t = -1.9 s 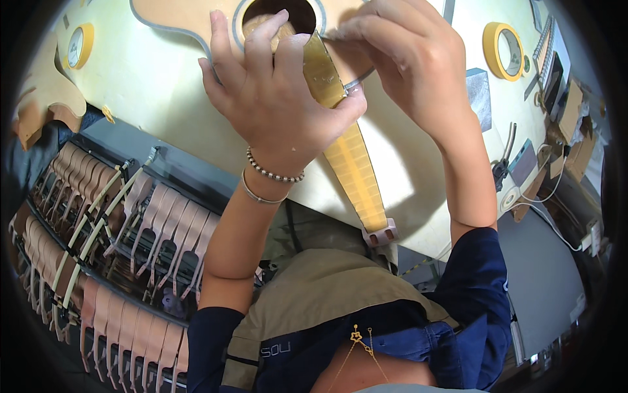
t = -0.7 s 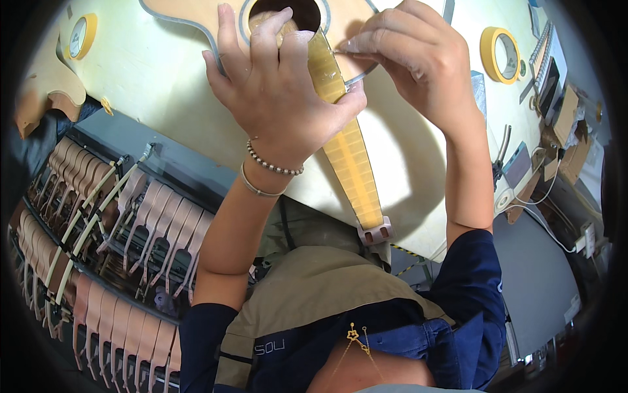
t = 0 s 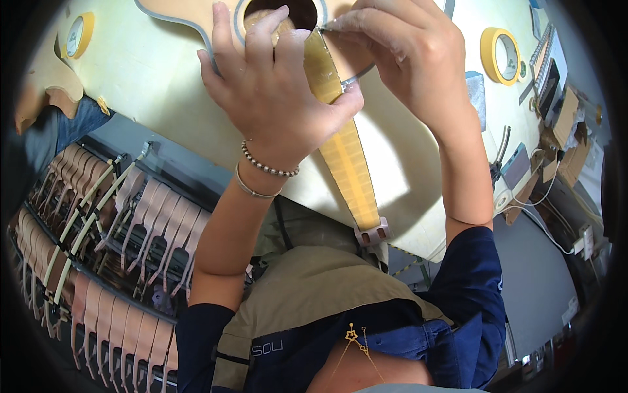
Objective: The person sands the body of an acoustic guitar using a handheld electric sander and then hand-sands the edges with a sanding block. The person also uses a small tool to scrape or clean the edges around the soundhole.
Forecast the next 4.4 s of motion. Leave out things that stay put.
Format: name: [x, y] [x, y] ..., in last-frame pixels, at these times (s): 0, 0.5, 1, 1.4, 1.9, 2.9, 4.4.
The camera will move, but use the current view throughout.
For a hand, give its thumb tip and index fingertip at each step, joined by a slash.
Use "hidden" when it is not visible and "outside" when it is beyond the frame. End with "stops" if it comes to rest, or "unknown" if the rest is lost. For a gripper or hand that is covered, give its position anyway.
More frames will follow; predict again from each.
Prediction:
small metal scraper blade: [327, 28] [335, 40] [354, 73] [351, 89] [349, 85] [348, 85] [354, 79]
left hand: [339, 77]/[316, 30] [334, 78]/[308, 33] [331, 83]/[305, 34] [332, 83]/[304, 35] [333, 83]/[306, 39] [336, 81]/[315, 36] [339, 80]/[315, 36]
right hand: [359, 40]/[347, 22] [366, 48]/[353, 33] [377, 74]/[372, 71] [382, 92]/[372, 84] [382, 90]/[369, 83] [382, 85]/[372, 77] [382, 78]/[372, 72]

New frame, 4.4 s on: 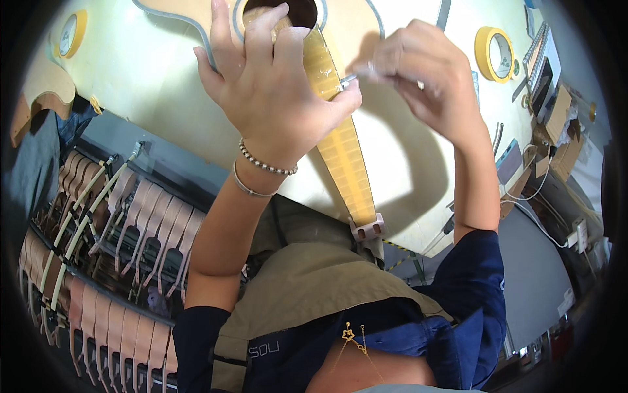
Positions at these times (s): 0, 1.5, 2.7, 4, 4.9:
small wooden acoustic guitar: [293, 28] [289, 21] [315, 25] stops
small metal scraper blade: [353, 76] [490, 120] stops
red and black electric sander: hidden hidden hidden [347, 79] [256, 264]
left hand: [336, 77]/[314, 32] [375, 77]/[316, 26] [229, 162]/[218, 157] [237, 154]/[228, 149] [307, 262]/[305, 248]
right hand: [379, 75]/[369, 69] [340, 187]/[378, 144] [284, 209]/[273, 214] [360, 78]/[370, 83] [252, 273]/[290, 275]

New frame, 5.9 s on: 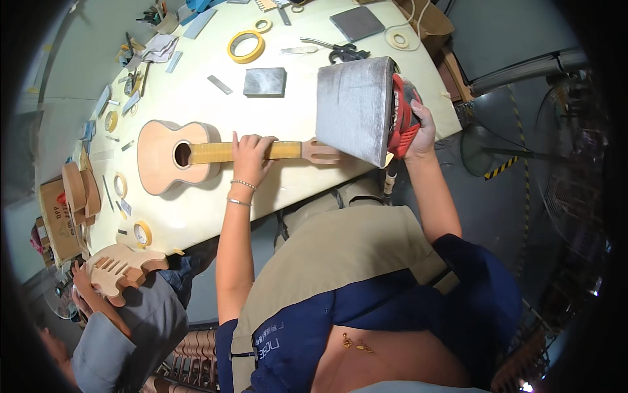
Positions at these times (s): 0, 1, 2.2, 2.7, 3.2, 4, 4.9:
small wooden acoustic guitar: [192, 154] [237, 161] [232, 162] [234, 159] [235, 159] [183, 162] [256, 165]
red and black electric sander: [378, 110] [239, 135] [224, 135] [258, 132] [203, 132] [456, 103] [225, 140]
left hand: [272, 163]/[274, 139] [190, 146]/[169, 137] [191, 148]/[169, 140] [191, 146]/[170, 137] [192, 148]/[169, 138] [236, 122]/[254, 98] [194, 141]/[166, 149]
right hand: [413, 102]/[398, 79] [256, 141]/[230, 115] [236, 136]/[208, 115] [273, 137]/[247, 107] [217, 130]/[189, 108] [462, 100]/[484, 75] [234, 140]/[204, 116]

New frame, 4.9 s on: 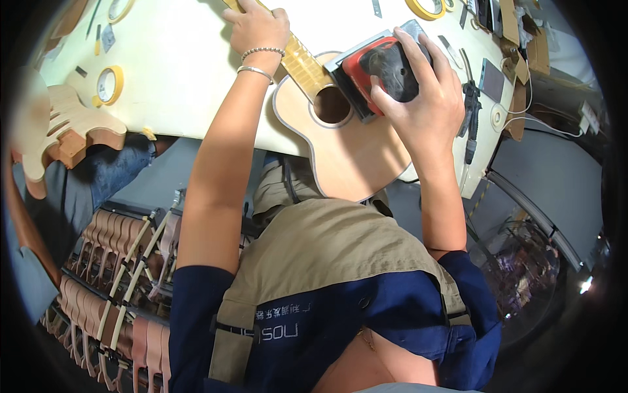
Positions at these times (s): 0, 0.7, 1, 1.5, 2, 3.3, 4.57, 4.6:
small wooden acoustic guitar: [323, 92] [330, 94] [328, 92] [332, 92] [332, 92] [261, 78] [303, 84] [304, 86]
red and black electric sander: [378, 72] [381, 66] [400, 100] [349, 47] [392, 76] [490, 192] [498, 143] [498, 143]
left hand: [274, 11]/outside [277, 13]/outside [273, 11]/outside [280, 10]/outside [283, 10]/outside [240, 6]/outside [268, 2]/outside [267, 3]/outside
right hand: [380, 78]/[394, 30] [374, 67]/[384, 13] [396, 106]/[407, 54] [361, 38]/outside [394, 79]/[411, 32] [512, 205]/[514, 192] [397, 47]/[406, 28] [397, 46]/[404, 27]

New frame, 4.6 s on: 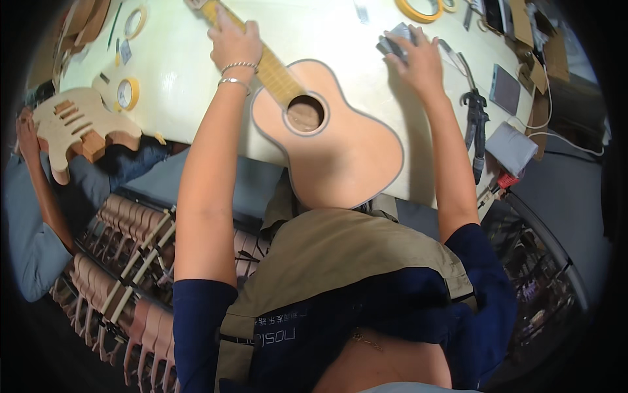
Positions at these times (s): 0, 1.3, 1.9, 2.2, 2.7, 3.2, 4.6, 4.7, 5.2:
small wooden acoustic guitar: [295, 101] [311, 107] [312, 107] [307, 109] [307, 109] [304, 109] [296, 107] [297, 106] [300, 104]
gray-blue sanding block: [396, 43] [331, 88] [331, 87] [330, 88] [292, 43] [321, 79] [417, 72] stops
left hand: [251, 24]/[214, 9] [248, 26]/[212, 11] [246, 27]/[212, 15] [252, 23]/[215, 9] [254, 31]/[220, 11] [247, 28]/[210, 8] [255, 39]/[221, 21] [255, 39]/[221, 20] [264, 35]/[217, 21]
right hand: [384, 53]/[390, 32] [313, 95]/[306, 74] [311, 95]/[305, 74] [315, 95]/[307, 75] [297, 72]/[288, 54] [310, 92]/[300, 71] [303, 87]/[313, 60] [303, 87]/[313, 61] [307, 66]/[319, 54]

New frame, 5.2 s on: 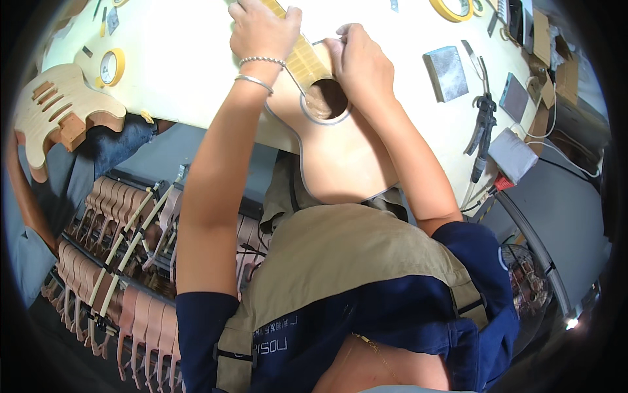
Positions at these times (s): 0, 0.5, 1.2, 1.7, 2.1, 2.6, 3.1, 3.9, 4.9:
small wooden acoustic guitar: [317, 84] [247, 54] [301, 74] [303, 76] [305, 77] [304, 73] stops
gray-blue sanding block: [446, 74] [446, 74] [357, 77] [339, 48] [364, 83] [349, 60] [334, 47] [335, 40] [331, 42]
left hand: [285, 4]/outside [360, 86]/[412, 101] [264, 28]/outside [265, 31]/outside [264, 27]/outside [263, 25]/outside [264, 22]/outside [263, 28]/outside [263, 29]/outside
right hand: [331, 44]/[345, 33] [546, 216]/[562, 180] [331, 86]/[334, 60] [322, 73]/[316, 45] [335, 85]/[331, 64] [326, 76]/[322, 53] [321, 64]/[320, 44] [315, 62]/[320, 47] [315, 62]/[323, 50]

